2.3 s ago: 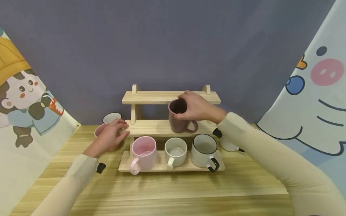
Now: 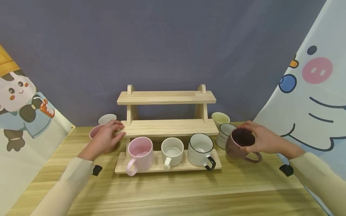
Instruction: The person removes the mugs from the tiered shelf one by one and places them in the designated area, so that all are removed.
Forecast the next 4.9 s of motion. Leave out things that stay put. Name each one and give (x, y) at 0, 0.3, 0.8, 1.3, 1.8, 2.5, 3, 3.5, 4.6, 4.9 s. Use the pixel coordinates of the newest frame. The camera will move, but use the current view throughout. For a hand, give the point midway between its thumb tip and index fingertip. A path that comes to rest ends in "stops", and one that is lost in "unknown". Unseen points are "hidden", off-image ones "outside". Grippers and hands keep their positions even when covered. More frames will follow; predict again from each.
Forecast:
dark mauve mug: (239, 144) (239, 147) (239, 150) stops
light pink mug: (141, 154) (141, 154) (141, 154) (141, 154) (141, 154) (141, 154) (141, 154) (141, 153) (119, 151) (101, 153)
left hand: (124, 131) (125, 131) (124, 131) (124, 131) (124, 131) (124, 131) (128, 130) (144, 145) (119, 145) (103, 145)
right hand: (241, 140) (241, 143) (239, 145) (240, 143) (234, 136) (214, 128) stops

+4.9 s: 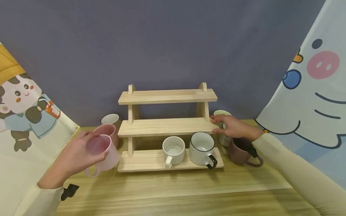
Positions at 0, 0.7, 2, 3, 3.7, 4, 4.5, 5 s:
short cream mug: (174, 150) (174, 150) (174, 150) (174, 150) (175, 150) (175, 150) (171, 151) (151, 151)
left hand: (105, 144) (100, 153) (97, 154) (147, 148) (176, 148) (177, 147) (174, 148) (153, 149)

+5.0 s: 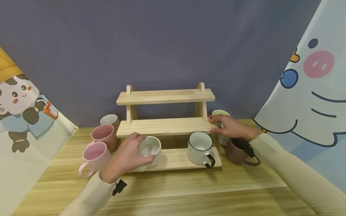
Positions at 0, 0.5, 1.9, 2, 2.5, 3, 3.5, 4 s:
short cream mug: (150, 151) (133, 156) (95, 181) (95, 181) (95, 182) (92, 180) (92, 180) (94, 181)
left hand: (152, 149) (133, 154) (95, 178) (94, 179) (95, 180) (89, 180) (90, 178) (103, 159)

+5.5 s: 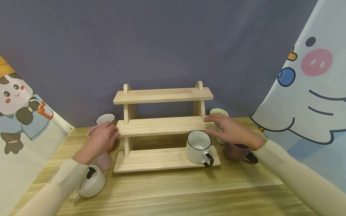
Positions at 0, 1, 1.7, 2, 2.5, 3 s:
large white mug with black rim and handle: (198, 147) (200, 150) (226, 164) (238, 170) (243, 170) (244, 172)
right hand: (207, 128) (198, 144) (227, 160) (238, 165) (243, 167) (246, 171)

